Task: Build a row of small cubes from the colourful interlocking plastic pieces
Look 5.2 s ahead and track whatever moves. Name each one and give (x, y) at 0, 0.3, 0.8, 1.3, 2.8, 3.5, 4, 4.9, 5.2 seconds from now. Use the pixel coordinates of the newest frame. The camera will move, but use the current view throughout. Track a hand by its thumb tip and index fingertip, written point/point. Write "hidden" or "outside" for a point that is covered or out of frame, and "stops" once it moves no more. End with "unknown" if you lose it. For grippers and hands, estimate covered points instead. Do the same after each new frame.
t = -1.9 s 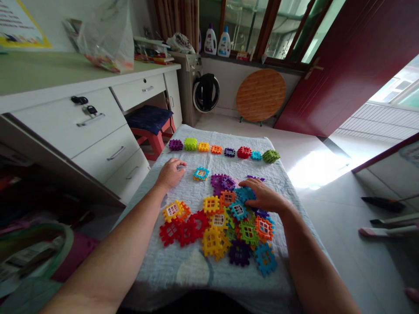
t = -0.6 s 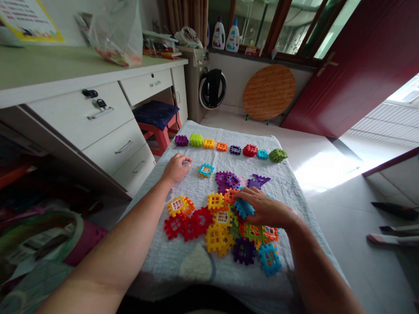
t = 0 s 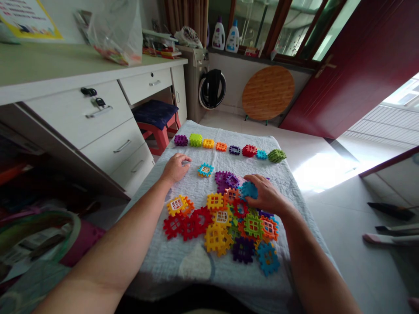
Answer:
light blue square pieces: (248, 190) (248, 191) (248, 190) (250, 189) (250, 168) (242, 169) (250, 162) (259, 154) (261, 152)
right hand: (248, 198)/(242, 180) (247, 197)/(243, 181) (247, 195)/(243, 179) (249, 194)/(244, 178) (247, 175)/(245, 160) (240, 178)/(240, 167) (250, 169)/(249, 159) unknown

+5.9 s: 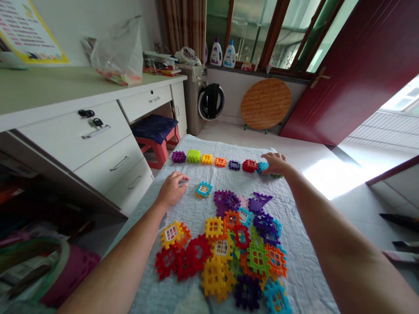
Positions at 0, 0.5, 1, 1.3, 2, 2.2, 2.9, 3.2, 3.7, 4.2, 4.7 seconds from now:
dark purple square piece: (265, 224) (265, 224) (265, 224) (258, 206) (254, 204) (254, 205) (232, 201) (232, 201) (245, 196) stops
right hand: (263, 172)/(261, 158) (262, 206)/(260, 192) (272, 202)/(268, 197) (258, 211)/(256, 205) (251, 211)/(252, 201) (252, 212)/(253, 201) (226, 207)/(233, 200) (225, 209)/(232, 200) (241, 203)/(243, 191) (241, 202)/(243, 194) (242, 200)/(245, 189)

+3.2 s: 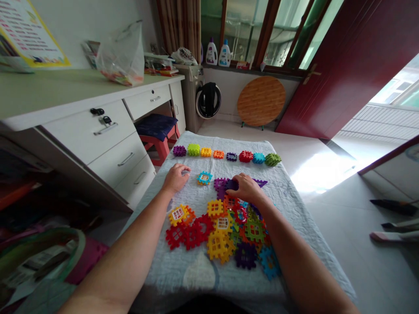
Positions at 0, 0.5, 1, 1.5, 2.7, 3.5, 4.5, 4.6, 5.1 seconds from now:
dark purple square piece: (232, 185) (244, 180) (243, 181) (243, 178) (232, 154) stops
dark purple square frame pieces: hidden (259, 204) (259, 204) (259, 204) (259, 204) (259, 202) (256, 182) (257, 181) (254, 185)
right hand: (227, 192)/(232, 185) (241, 186)/(242, 177) (241, 186)/(242, 179) (241, 184)/(243, 175) (233, 158)/(234, 147) (260, 211)/(256, 194) (258, 185)/(256, 183) (258, 185)/(257, 182) (253, 190)/(253, 182)

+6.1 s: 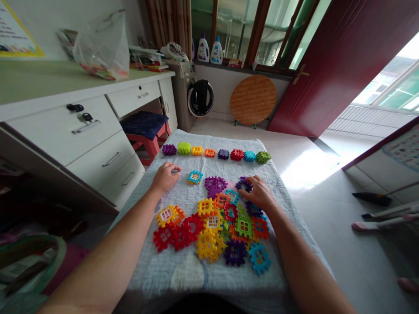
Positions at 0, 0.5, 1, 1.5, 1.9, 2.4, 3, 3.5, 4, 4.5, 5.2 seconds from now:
dark purple square frame pieces: (245, 184) (243, 185) (243, 185) (243, 185) (243, 184) (242, 184) (241, 184) (230, 153) (224, 152) stops
right hand: (240, 190)/(243, 181) (239, 190)/(242, 178) (239, 189)/(242, 178) (238, 189)/(243, 178) (238, 189)/(245, 183) (238, 190)/(242, 180) (237, 191)/(243, 182) (228, 160)/(230, 152) (224, 156)/(225, 149) stops

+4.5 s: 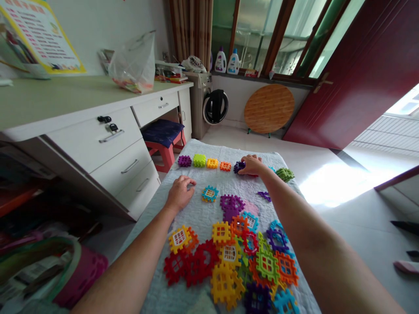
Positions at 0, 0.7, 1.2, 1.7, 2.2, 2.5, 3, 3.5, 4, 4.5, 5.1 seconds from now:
orange square piece: (239, 224) (239, 224) (239, 224) (241, 226) (249, 215) (254, 226) stops
light blue piece with white window: (250, 221) (250, 221) (250, 221) (253, 220) (257, 220) (258, 225) (261, 241) stops
yellow square grid piece: (221, 232) (221, 232) (221, 232) (221, 232) (221, 232) (221, 232) (221, 232) (222, 222) (221, 216) (223, 211) (223, 211)
yellow piece with white window: (229, 253) (229, 253) (229, 253) (229, 253) (229, 253) (229, 253) (231, 244) (233, 235) (235, 227) (234, 224) (233, 221)
bunch of yellow square pieces: (227, 284) (227, 284) (227, 284) (227, 284) (227, 284) (227, 284) (227, 284) (227, 241) (227, 236) (225, 231) (223, 240)
right hand: (239, 173)/(241, 164) (239, 174)/(242, 165) (251, 180)/(250, 168) (242, 222)/(241, 219) (249, 211)/(248, 201) (232, 267)/(224, 223) outside/(207, 257) (230, 253)/(217, 231) (233, 239)/(224, 217) (235, 222)/(226, 220) (250, 214)/(248, 213)

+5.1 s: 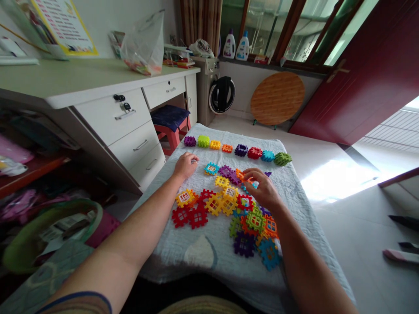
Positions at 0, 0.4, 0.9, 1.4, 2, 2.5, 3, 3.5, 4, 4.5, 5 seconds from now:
orange square piece: (242, 175) (247, 177) (247, 176) (246, 176) (254, 178) (253, 177) (252, 176) (252, 177) (253, 176) (241, 161) (228, 145)
right hand: (246, 183)/(244, 182) (251, 180)/(250, 180) (244, 179)/(249, 174) (245, 180)/(248, 173) (252, 182)/(254, 174) (250, 179)/(253, 175) (249, 177)/(253, 176) (249, 179)/(252, 173) (249, 179)/(256, 177) (237, 166)/(240, 158) (226, 150)/(228, 142)

